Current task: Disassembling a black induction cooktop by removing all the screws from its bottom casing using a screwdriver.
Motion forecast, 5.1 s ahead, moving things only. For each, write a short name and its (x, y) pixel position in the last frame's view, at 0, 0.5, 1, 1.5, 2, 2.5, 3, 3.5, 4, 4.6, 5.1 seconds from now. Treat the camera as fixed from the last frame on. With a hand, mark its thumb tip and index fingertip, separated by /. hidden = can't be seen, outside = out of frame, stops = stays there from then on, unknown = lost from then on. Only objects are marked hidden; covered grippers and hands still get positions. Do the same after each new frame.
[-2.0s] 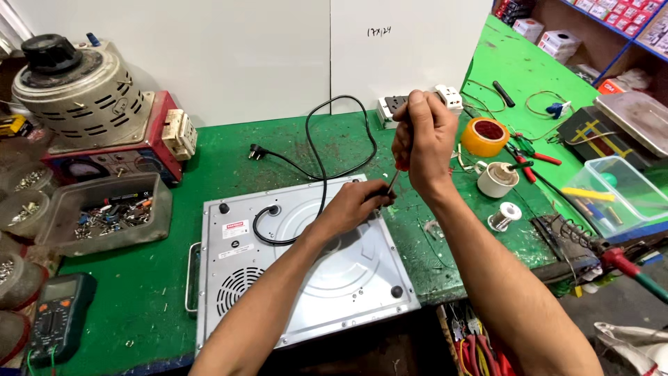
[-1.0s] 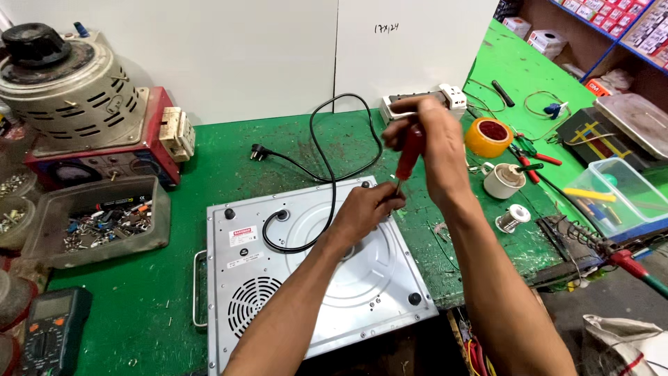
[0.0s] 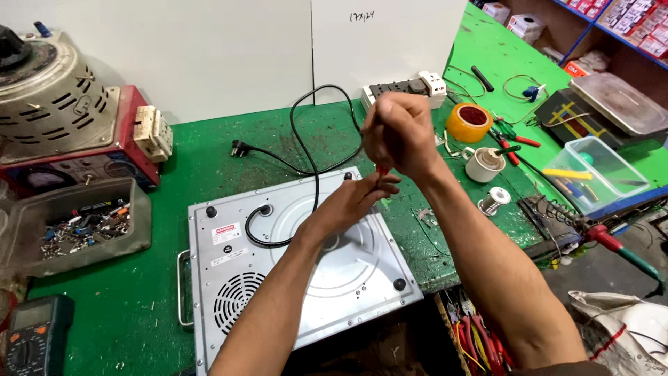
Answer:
red-handled screwdriver: (383, 168) (386, 166) (387, 162) (395, 171) (557, 164) (546, 163) (429, 119) (378, 110) (379, 115) (371, 110) (376, 108)
left hand: (392, 192)/(391, 192) (394, 197)/(385, 194) (393, 199)/(378, 192) (374, 209)/(369, 200) (374, 197)/(370, 201) (431, 230)/(425, 243) (371, 171)/(373, 160) (363, 162)/(369, 159) (363, 163)/(370, 160) (375, 160)/(358, 153) (374, 160)/(364, 156)
right hand: (378, 102)/(374, 132) (391, 90)/(380, 132) (380, 145)/(412, 133) (395, 157)/(406, 142) (583, 169)/(599, 129) (571, 157)/(582, 123) (441, 103)/(449, 87) (382, 94)/(379, 84) (360, 102)/(404, 92) (355, 55)/(359, 59) (368, 46)/(369, 55)

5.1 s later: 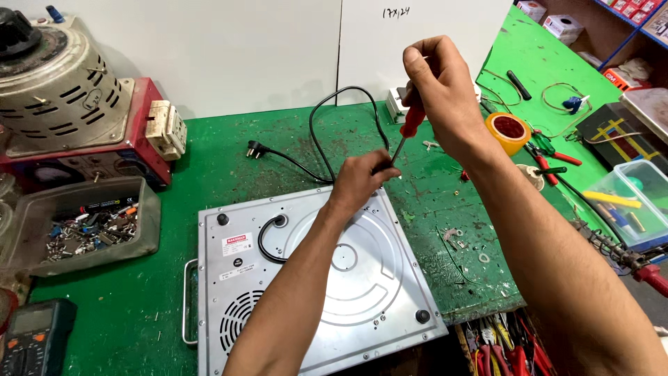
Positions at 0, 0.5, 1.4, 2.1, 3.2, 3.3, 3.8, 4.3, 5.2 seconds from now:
red-handled screwdriver: (412, 121) (418, 119) (405, 128) (410, 119) (406, 115) (410, 116) (413, 121) (570, 130) (403, 123)
left hand: (400, 173)/(389, 168) (397, 172)/(392, 172) (395, 171)/(399, 172) (394, 170)/(394, 176) (398, 174)/(390, 175) (403, 172)/(391, 167) (388, 191)/(386, 177) (407, 186)/(393, 178) (380, 170)/(387, 163)
right hand: (410, 52)/(409, 62) (435, 62)/(418, 59) (420, 66)/(405, 62) (428, 56)/(411, 55) (430, 58)/(412, 50) (419, 61)/(416, 43) (388, 144)/(392, 134) (523, 144)/(544, 106) (400, 112)/(404, 73)

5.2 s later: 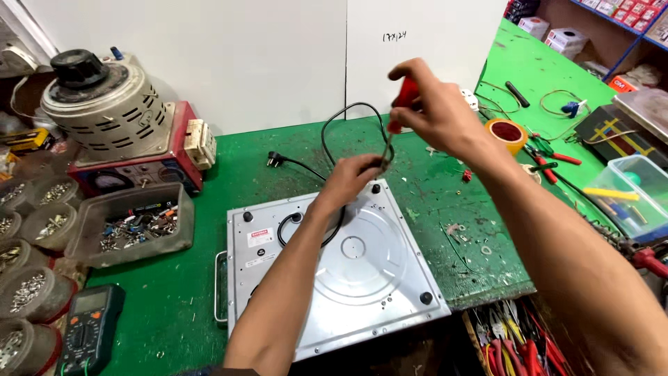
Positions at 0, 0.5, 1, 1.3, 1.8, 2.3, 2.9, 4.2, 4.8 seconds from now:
red-handled screwdriver: (396, 122) (380, 126) (379, 125) (384, 128) (384, 124) (386, 122) (401, 125) (384, 126) (482, 110)
left hand: (382, 168)/(389, 162) (375, 169)/(379, 166) (375, 169)/(378, 166) (374, 172)/(380, 166) (379, 171)/(382, 162) (382, 171)/(386, 162) (388, 171)/(391, 166) (376, 186)/(378, 179) (420, 195)/(413, 191)
right hand: (393, 113)/(394, 82) (376, 118)/(376, 87) (375, 116)/(376, 85) (367, 105)/(404, 100) (377, 115)/(385, 92) (383, 131)/(374, 126) (399, 60)/(384, 79) (374, 158)/(376, 144) (463, 104)/(463, 98)

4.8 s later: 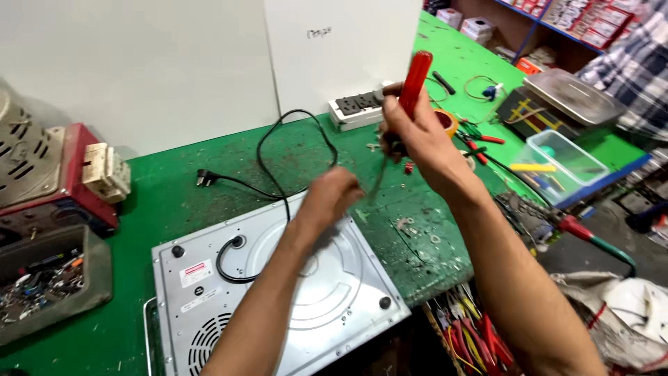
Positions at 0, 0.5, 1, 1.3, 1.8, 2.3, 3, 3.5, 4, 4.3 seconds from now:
red-handled screwdriver: (406, 104) (402, 129) (259, 140) (259, 145) (262, 150) (271, 148) (256, 151) (265, 148) (262, 148) (260, 136)
left hand: (363, 194)/(356, 191) (365, 209)/(358, 200) (275, 190)/(276, 181) (274, 189)/(276, 182) (272, 191)/(279, 177) (278, 189)/(280, 183) (277, 185)/(278, 176) (280, 187)/(284, 179) (278, 189)/(281, 184) (279, 190)/(280, 186)
right hand: (387, 100)/(387, 94) (396, 121)/(414, 84) (248, 135)/(241, 98) (251, 138)/(242, 106) (253, 145)/(264, 127) (254, 132)/(277, 109) (221, 76)/(223, 101) (244, 102)/(225, 95) (244, 89)/(222, 88) (242, 85)/(228, 74)

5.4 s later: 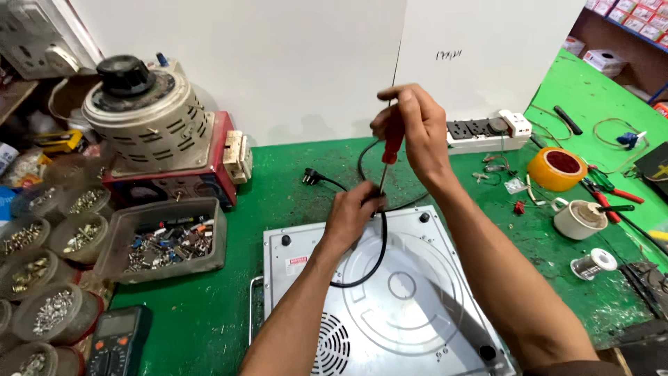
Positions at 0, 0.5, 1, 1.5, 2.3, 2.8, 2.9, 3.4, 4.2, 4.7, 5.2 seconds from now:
red-handled screwdriver: (391, 150) (394, 151) (562, 137) outside (450, 200) (328, 163) (328, 165) (328, 164) (326, 166) (317, 168) (328, 168)
left hand: (381, 201)/(383, 194) (376, 215)/(375, 203) (378, 214)/(369, 205) (451, 243)/(437, 240) (350, 224)/(362, 203) (336, 207)/(342, 202) (335, 209)/(340, 206) (334, 208)/(338, 203) (334, 209)/(343, 202) (333, 211)/(337, 206) (338, 215)/(335, 211)
right hand: (402, 92)/(380, 96) (377, 176)/(383, 169) (543, 141)/(537, 108) outside (446, 197)/(470, 140) (321, 154)/(319, 120) (322, 155)/(319, 122) (318, 157)/(323, 123) (329, 155)/(327, 148) (307, 112)/(301, 111) (309, 109)/(310, 113)

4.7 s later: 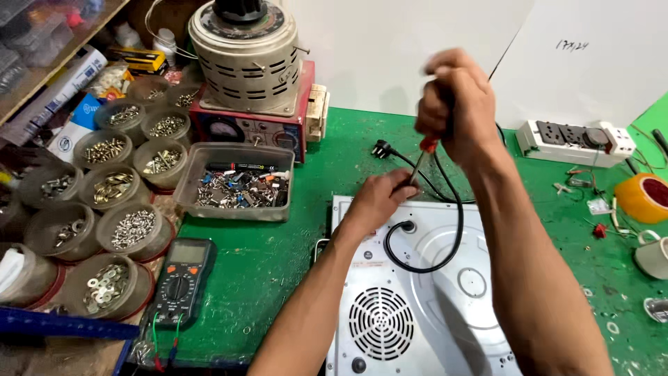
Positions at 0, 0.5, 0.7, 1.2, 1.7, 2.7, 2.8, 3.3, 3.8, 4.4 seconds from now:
red-handled screwdriver: (429, 142) (442, 145) (449, 155) (466, 162) (454, 161) (450, 150) (448, 145) (458, 133) (479, 149) outside
left hand: (413, 190)/(417, 186) (413, 195)/(409, 191) (421, 195)/(422, 185) (422, 197)/(426, 187) (421, 197)/(415, 186) (423, 196)/(417, 188) (423, 196)/(414, 190) (421, 192)/(415, 183) (411, 205)/(408, 197) (564, 292)/(581, 301)
right hand: (437, 78)/(432, 75) (441, 75)/(442, 80) (460, 77)/(434, 84) (465, 87)/(431, 109) (456, 86)/(427, 95) (433, 130)/(448, 91) (433, 119)/(450, 90) (445, 118)/(461, 92) (473, 128)/(492, 90) outside

